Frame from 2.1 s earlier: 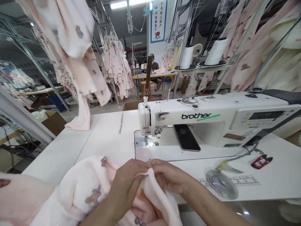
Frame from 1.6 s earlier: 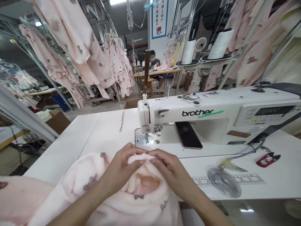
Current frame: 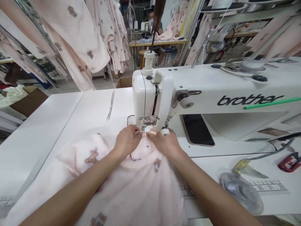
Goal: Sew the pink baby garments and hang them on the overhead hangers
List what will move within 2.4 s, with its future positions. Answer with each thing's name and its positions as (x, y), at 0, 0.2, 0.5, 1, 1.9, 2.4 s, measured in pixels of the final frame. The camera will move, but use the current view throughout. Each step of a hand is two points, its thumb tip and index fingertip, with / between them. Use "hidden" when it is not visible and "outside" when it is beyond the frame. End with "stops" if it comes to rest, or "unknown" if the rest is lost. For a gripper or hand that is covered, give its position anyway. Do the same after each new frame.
pink bear-print fleece garment: (125, 185) (127, 175) (129, 172) (126, 182) (125, 187) (125, 187)
left hand: (139, 132)/(140, 135) (139, 132)/(140, 134) (140, 132)/(141, 132) (138, 129)/(141, 126) (137, 129)/(136, 131) (137, 129)/(137, 131)
right hand: (150, 131)/(151, 135) (151, 131)/(150, 135) (152, 130)/(151, 136) (150, 129)/(151, 133) (150, 128)/(151, 131) (158, 126)/(155, 131)

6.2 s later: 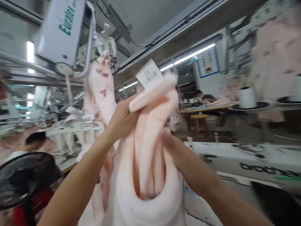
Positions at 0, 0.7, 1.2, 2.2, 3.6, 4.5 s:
pink bear-print fleece garment: (150, 163) (181, 223) outside outside outside outside
left hand: (144, 104)/(145, 110) (170, 185)/(172, 183) (188, 202)/(191, 206) (181, 200)/(188, 203) (199, 190)/(199, 193) (196, 186)/(198, 188)
right hand: (156, 139)/(142, 142) (184, 189)/(177, 190) (200, 206)/(192, 200) (193, 194)/(193, 206) (209, 195)/(210, 198) (212, 192)/(213, 197)

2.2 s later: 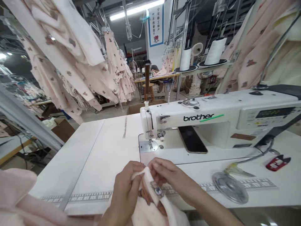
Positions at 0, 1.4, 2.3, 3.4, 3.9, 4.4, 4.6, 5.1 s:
pink bear-print fleece garment: (150, 207) (153, 193) (154, 180) (155, 193) (156, 196) (156, 202) (157, 201) (155, 195)
left hand: (138, 173)/(144, 173) (149, 148)/(150, 150) (147, 146)/(149, 147) (148, 144)/(148, 145) stops
right hand: (149, 165)/(148, 175) (156, 148)/(157, 150) (158, 145)/(158, 148) (157, 144)/(157, 145) (156, 143)/(158, 144) stops

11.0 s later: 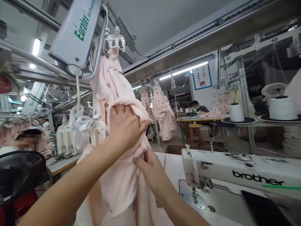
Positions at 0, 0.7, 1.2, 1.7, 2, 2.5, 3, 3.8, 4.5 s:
pink bear-print fleece garment: (122, 166) (153, 198) (154, 199) (184, 221) (185, 222) (185, 225) (186, 225) outside outside
left hand: (154, 120)/(139, 115) (144, 145)/(137, 130) (135, 149)/(136, 142) (179, 185)/(183, 191) (180, 190)/(184, 193) (177, 193)/(183, 198) (181, 191)/(182, 187) (191, 193)/(191, 197) (195, 202)/(200, 207)
right hand: (137, 153)/(138, 149) (151, 161)/(144, 153) (170, 169)/(165, 170) (196, 198)/(187, 195) (186, 191)/(181, 188) (179, 192)/(183, 199) (187, 197)/(186, 203) (196, 195)/(197, 204) (198, 192)/(203, 206)

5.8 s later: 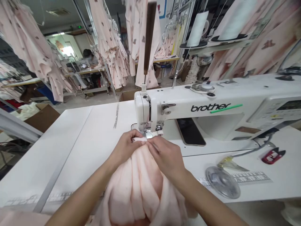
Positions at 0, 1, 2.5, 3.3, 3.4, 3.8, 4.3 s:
pink bear-print fleece garment: (140, 188) (148, 186) (145, 172) (145, 183) (145, 183) (146, 183) (146, 181)
left hand: (144, 143)/(143, 142) (143, 138)/(143, 141) (141, 135)/(141, 138) (140, 134)/(141, 136) stops
right hand: (151, 143)/(149, 147) (152, 138)/(152, 139) (152, 134)/(150, 139) (151, 135)/(150, 135) (151, 135)/(150, 135) (151, 134)/(150, 135) (148, 133)/(150, 135)

